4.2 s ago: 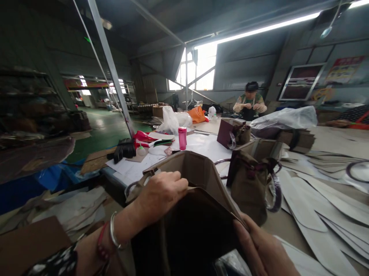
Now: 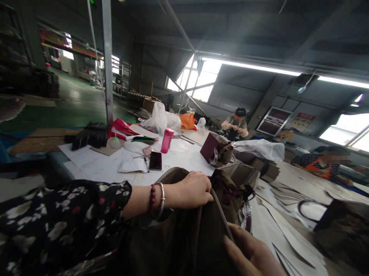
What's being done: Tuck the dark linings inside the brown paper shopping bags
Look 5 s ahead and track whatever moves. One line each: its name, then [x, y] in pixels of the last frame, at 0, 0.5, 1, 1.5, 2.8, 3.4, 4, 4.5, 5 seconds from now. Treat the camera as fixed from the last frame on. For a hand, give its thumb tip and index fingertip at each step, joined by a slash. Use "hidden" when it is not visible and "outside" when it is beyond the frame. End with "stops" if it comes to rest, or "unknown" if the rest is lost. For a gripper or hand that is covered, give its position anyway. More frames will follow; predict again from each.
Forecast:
brown paper shopping bag with dark lining: [176, 230] [176, 228] [173, 225] [176, 224] [181, 222] [186, 242] [176, 223] [178, 217] [179, 219]
left hand: [211, 199]/[210, 198] [208, 203]/[198, 199] [201, 185]/[197, 184] [203, 184]/[196, 185] [194, 165]/[190, 161] [143, 216]/[151, 194] [149, 203]/[156, 192] [152, 202]/[160, 191] [154, 200]/[160, 193]
right hand: [222, 235]/[212, 224] [216, 207]/[212, 213] [211, 206]/[209, 213] [211, 205]/[207, 213] [211, 191]/[208, 202] [227, 217]/[227, 210] [175, 194]/[167, 197] [169, 195]/[167, 200] [169, 192]/[168, 197]

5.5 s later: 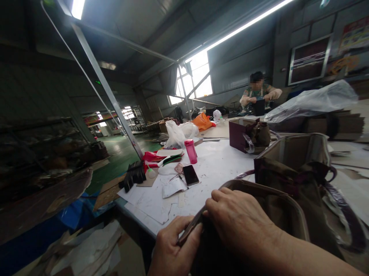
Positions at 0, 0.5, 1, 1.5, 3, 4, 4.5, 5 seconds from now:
brown paper shopping bag with dark lining: [239, 244] [238, 247] [240, 245] [238, 248] [248, 239] [248, 238] [248, 236] [249, 235]
left hand: [201, 224]/[203, 225] [201, 222]/[201, 234] [202, 224]/[204, 234] [217, 217]/[219, 224] [227, 219]/[222, 234] [240, 207]/[252, 214] [246, 213]/[256, 223] [258, 199]/[276, 200]
right hand: [209, 208]/[211, 216] [222, 204]/[222, 206] [224, 202]/[217, 195] [226, 202]/[223, 203] [244, 191]/[240, 196] [263, 192]/[264, 194] [265, 191]/[267, 192] [269, 198]/[268, 195]

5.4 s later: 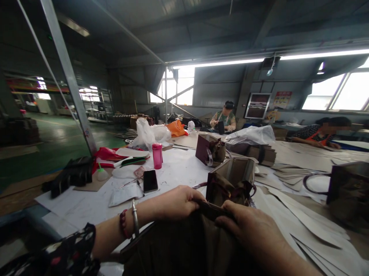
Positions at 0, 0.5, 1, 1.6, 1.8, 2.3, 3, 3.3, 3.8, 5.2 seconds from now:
brown paper shopping bag with dark lining: [187, 245] [194, 239] [200, 234] [215, 230] [217, 230] [222, 228] [221, 228] [221, 228] [221, 229] [220, 237]
left hand: [199, 207]/[210, 212] [207, 206]/[216, 211] [212, 201]/[222, 206] [221, 193]/[229, 198] [224, 194]/[231, 199] [226, 193]/[233, 198] [226, 193]/[233, 200] [226, 194]/[232, 201] [223, 194]/[232, 200] [221, 199]/[223, 203]
right hand: [223, 217]/[225, 219] [233, 220]/[229, 216] [235, 214]/[234, 213] [257, 214]/[248, 208] [255, 213]/[248, 212] [256, 211]/[250, 212] [254, 211]/[248, 211] [256, 204]/[253, 209] [246, 206]/[240, 199] [243, 212]/[243, 222]

